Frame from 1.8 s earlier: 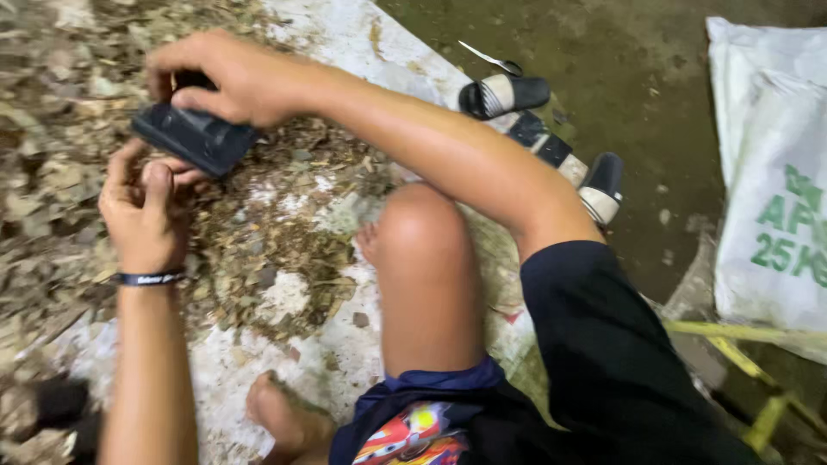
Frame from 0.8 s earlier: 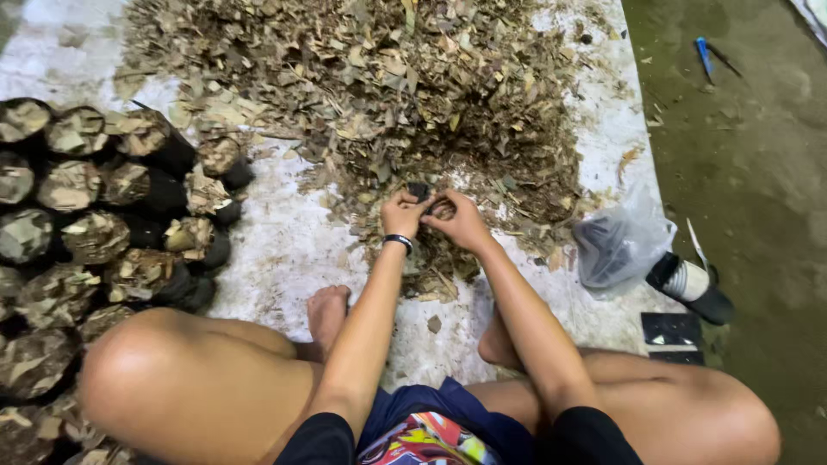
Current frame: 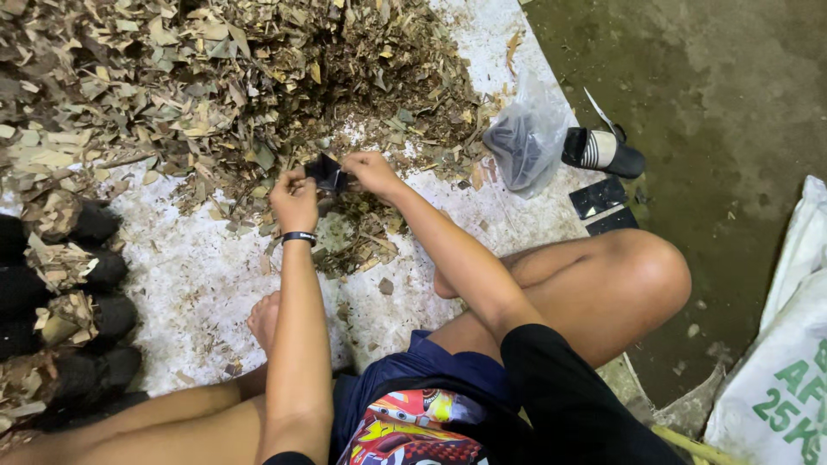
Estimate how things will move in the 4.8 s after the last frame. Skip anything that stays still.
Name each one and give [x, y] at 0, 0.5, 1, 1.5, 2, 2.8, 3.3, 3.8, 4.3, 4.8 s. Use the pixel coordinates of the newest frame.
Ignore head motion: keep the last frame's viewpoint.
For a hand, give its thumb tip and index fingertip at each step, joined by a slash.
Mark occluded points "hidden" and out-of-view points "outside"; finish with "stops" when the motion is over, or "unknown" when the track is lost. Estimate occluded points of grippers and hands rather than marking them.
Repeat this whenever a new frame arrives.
small black plastic planting bag: [327, 174] [334, 178] [330, 190] [341, 189] [334, 192] [338, 202] [347, 206] [347, 204] [359, 195] [374, 165]
left hand: [311, 179]/[306, 176] [316, 181]/[309, 175] [310, 200]/[304, 194] [318, 202]/[310, 202] [311, 208]/[303, 196] [330, 208]/[317, 202] [335, 220]/[317, 193] [334, 215]/[330, 203] [334, 202]/[339, 190] [366, 185]/[363, 175]
right hand: [343, 165]/[340, 163] [342, 171]/[346, 171] [354, 187]/[353, 168] [356, 178]/[354, 165] [364, 191]/[361, 181] [338, 209]/[356, 174] [355, 208]/[357, 184] [354, 222]/[343, 219] [365, 210]/[357, 204] [365, 172]/[360, 172]

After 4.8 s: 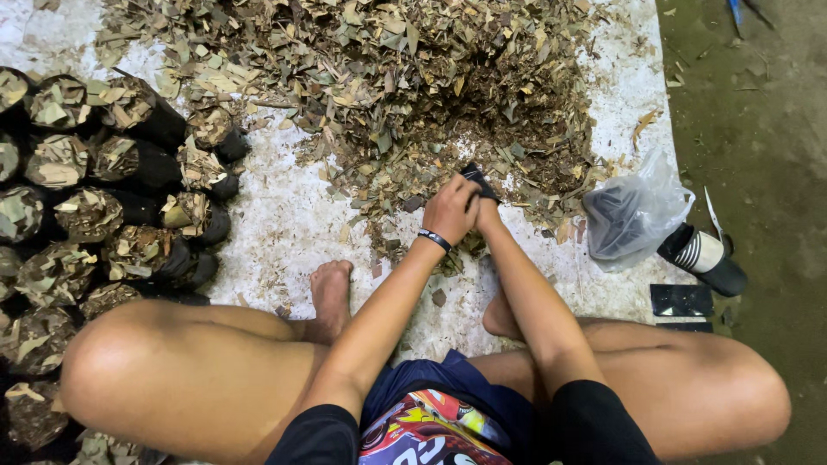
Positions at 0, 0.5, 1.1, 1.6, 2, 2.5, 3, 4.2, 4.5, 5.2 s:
small black plastic planting bag: [479, 185] [458, 176] [477, 192] [466, 196] [476, 199] [441, 195] [436, 207] [320, 175] [308, 194] [306, 222]
left hand: [471, 200]/[473, 190] [449, 197]/[442, 181] [457, 203]/[459, 189] [468, 207]/[471, 199] [468, 226]/[461, 183] [446, 211]/[429, 191] [424, 201]/[427, 186] [295, 167]/[309, 149] [281, 198]/[294, 170] [281, 218]/[295, 197]
right hand: [464, 188]/[458, 186] [463, 184]/[455, 194] [464, 199]/[461, 195] [450, 218]/[452, 213] [469, 187]/[461, 190] [449, 198]/[438, 186] [441, 210]/[434, 203] [446, 201]/[456, 175] [373, 297]/[347, 279] [413, 138]/[458, 108]

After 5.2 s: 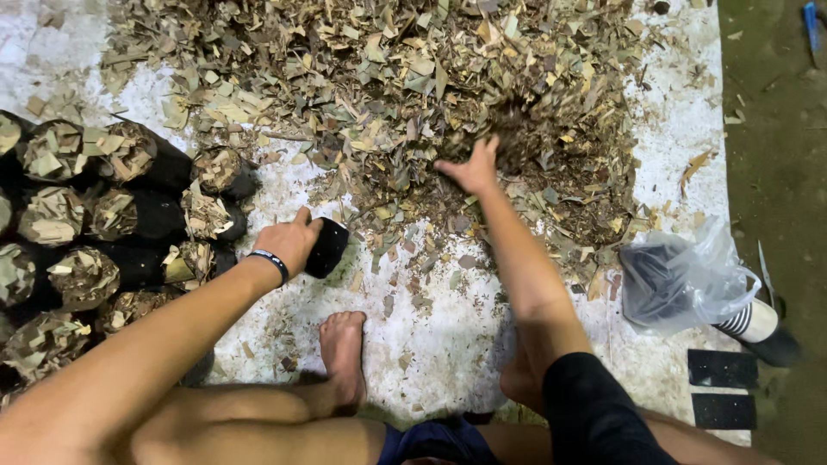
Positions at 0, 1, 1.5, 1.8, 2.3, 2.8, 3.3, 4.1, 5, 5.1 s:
small black plastic planting bag: [326, 248] [332, 251] [335, 243] [359, 239] [445, 222] [448, 235] [441, 224] [446, 233] [453, 224] [455, 228]
handful of dry leaves and soil: hidden hidden hidden hidden [500, 203] [480, 210] [548, 161] [547, 154] [556, 161] [516, 176]
left hand: [301, 244]/[316, 222] [309, 249]/[323, 228] [309, 246]/[329, 220] [338, 247]/[353, 217] [427, 229]/[434, 195] [445, 234]/[439, 201] [430, 233]/[430, 191] [429, 237]/[450, 208] [426, 229]/[440, 209] [429, 231]/[445, 217]
right hand: [435, 162]/[481, 132] [446, 215]/[465, 186] [498, 232]/[521, 178] [462, 239]/[488, 180] [497, 215]/[504, 183] [473, 192]/[477, 188] [533, 168]/[571, 147] [536, 151]/[545, 144] [548, 153]/[563, 144] [510, 162]/[508, 156]

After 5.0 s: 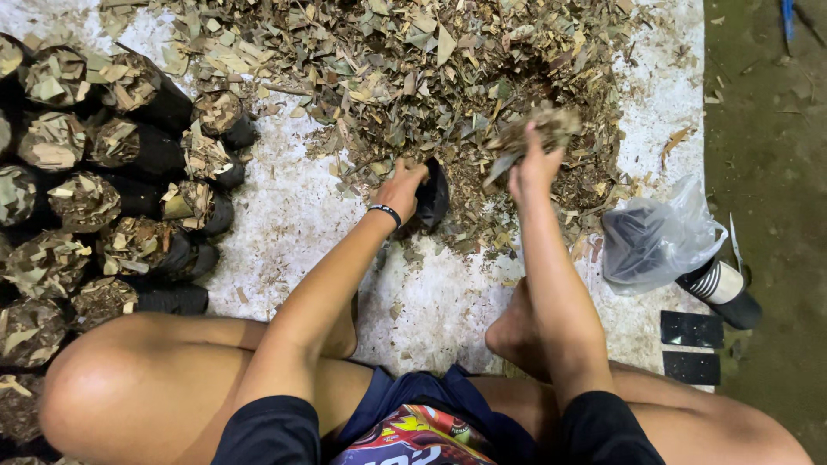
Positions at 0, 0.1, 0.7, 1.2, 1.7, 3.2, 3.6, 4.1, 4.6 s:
small black plastic planting bag: [433, 195] [435, 200] [427, 199] [432, 208] [437, 199] [436, 199] [426, 214] [423, 207] [432, 204]
handful of dry leaves and soil: [539, 134] [497, 146] [456, 173] hidden hidden hidden hidden hidden hidden
handful of dry leaves and soil: hidden hidden hidden hidden hidden [488, 153] [446, 181] hidden hidden
left hand: [405, 199]/[421, 179] [409, 201]/[425, 188] [421, 208]/[422, 180] [420, 207]/[428, 176] [431, 208]/[437, 179] [420, 206]/[422, 174] [419, 209]/[426, 180] [411, 205]/[419, 184] [420, 208]/[421, 177]
right hand: [530, 125]/[546, 117] [491, 132]/[490, 126] [442, 179]/[470, 157] [443, 206]/[439, 193] [439, 200]/[441, 197] [474, 157]/[490, 149] [438, 186]/[450, 175] [431, 206]/[430, 204] [456, 200]/[440, 183]

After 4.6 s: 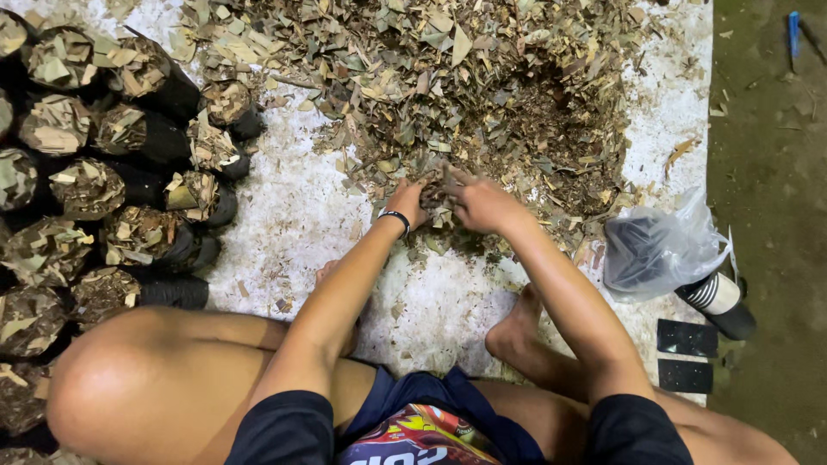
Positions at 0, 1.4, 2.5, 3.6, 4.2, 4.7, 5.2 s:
small black plastic planting bag: [435, 211] [418, 221] [423, 218] [422, 222] [417, 222] [417, 217] [419, 210]
left hand: [423, 215]/[425, 183] [408, 193]/[411, 187] [409, 191]/[405, 186] [417, 198]/[409, 190] [413, 189]/[416, 186] [424, 231]/[405, 233] [419, 225]/[407, 222]
right hand: [463, 210]/[448, 192] [433, 223]/[429, 193] [452, 197]/[425, 177] [445, 234]/[433, 189] [432, 220]/[428, 221] [429, 217]/[412, 189] [424, 226]/[415, 214]

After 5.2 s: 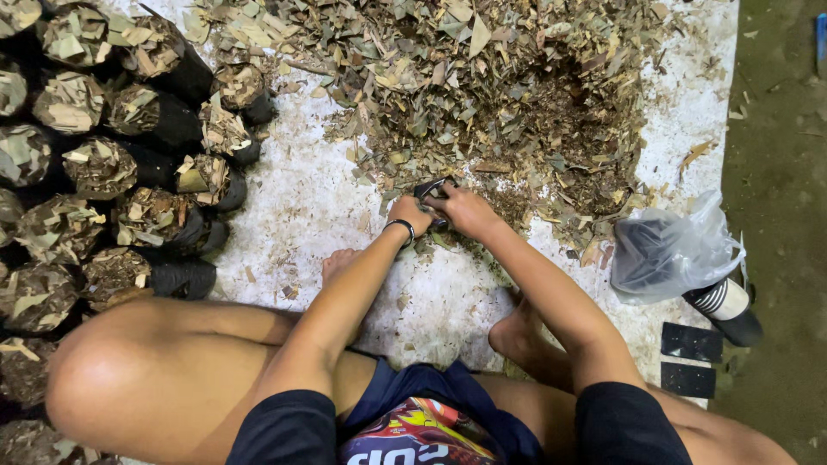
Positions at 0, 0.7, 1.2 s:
left hand: [433, 214]/[421, 210] [428, 209]/[421, 182] [423, 200]/[426, 181]
right hand: [438, 216]/[429, 203] [465, 217]/[445, 201] [433, 239]/[435, 211]

